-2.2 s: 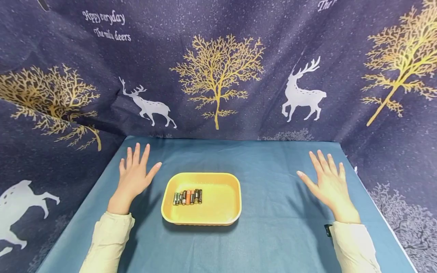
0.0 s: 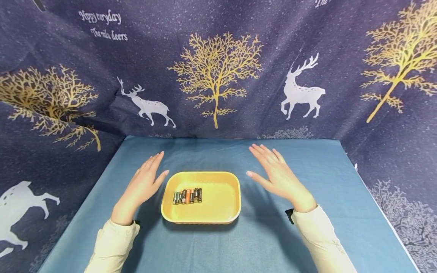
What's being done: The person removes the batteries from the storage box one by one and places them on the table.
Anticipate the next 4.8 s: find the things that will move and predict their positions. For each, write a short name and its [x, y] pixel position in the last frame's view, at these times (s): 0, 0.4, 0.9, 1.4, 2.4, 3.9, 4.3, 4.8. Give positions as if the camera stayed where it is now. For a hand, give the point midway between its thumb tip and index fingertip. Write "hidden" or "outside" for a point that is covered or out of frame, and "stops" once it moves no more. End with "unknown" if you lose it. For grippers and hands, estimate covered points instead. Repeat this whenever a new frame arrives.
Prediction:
left hand: [164, 163] [167, 168] [169, 174] [171, 178] stops
right hand: [248, 161] [239, 164] unknown

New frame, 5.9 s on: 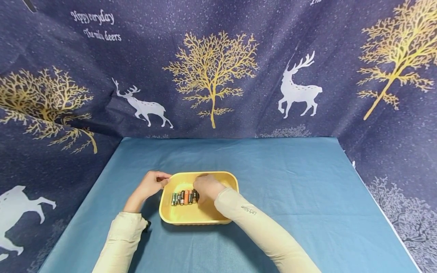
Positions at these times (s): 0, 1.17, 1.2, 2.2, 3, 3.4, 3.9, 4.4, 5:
black battery: [197, 196] [197, 191] [196, 191] [213, 185] [231, 181] [239, 181] [244, 187] [243, 193] [243, 195]
right hand: [200, 201] [194, 194] [194, 194] [210, 186] [230, 184] [238, 184] [243, 190] [243, 198] [245, 200]

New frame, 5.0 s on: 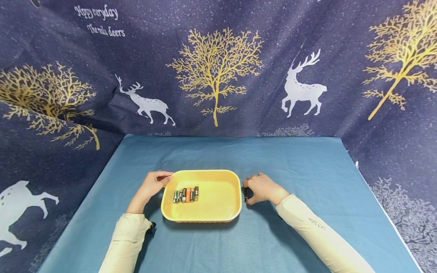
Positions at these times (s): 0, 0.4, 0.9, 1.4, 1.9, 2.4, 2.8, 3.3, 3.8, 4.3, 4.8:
right hand: [247, 199] [247, 198] [248, 194] [241, 181] [227, 178] [206, 179] [198, 185] [193, 190] [192, 193] [195, 200] [195, 199]

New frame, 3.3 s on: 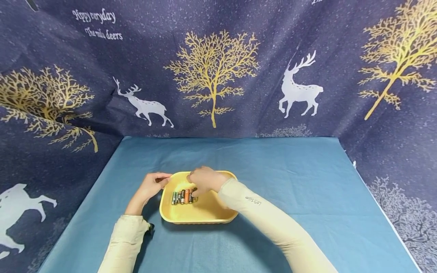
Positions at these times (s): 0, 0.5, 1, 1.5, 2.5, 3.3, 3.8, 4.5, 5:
black and gold battery: [195, 195] [194, 195] [193, 195] [194, 196] [198, 187] [221, 179] [235, 180] [249, 192] [248, 194]
right hand: [192, 191] [190, 194] [194, 201] [194, 200] [193, 189] [219, 182] [234, 182] [249, 194] [247, 197]

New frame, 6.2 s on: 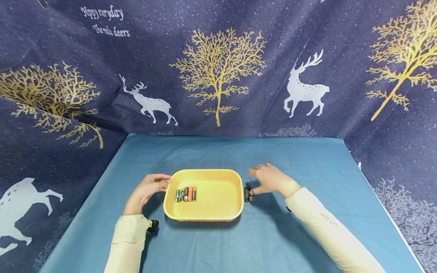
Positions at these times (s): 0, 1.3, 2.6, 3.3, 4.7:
right hand: [250, 186] [209, 164] [181, 183] [188, 193] [196, 198]

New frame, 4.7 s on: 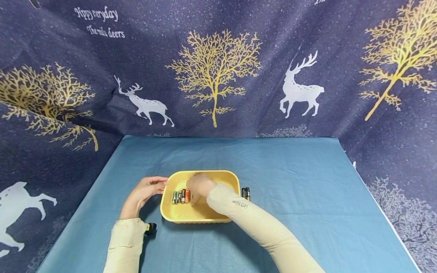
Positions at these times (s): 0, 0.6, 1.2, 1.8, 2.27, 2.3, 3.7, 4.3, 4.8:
black battery with copper end: [192, 196] [192, 196] [192, 192] [198, 188] [205, 184] [206, 184] [239, 179] [250, 183] [251, 192]
right hand: [193, 200] [193, 201] [191, 196] [197, 192] [205, 189] [206, 188] [238, 183] [251, 189] [252, 197]

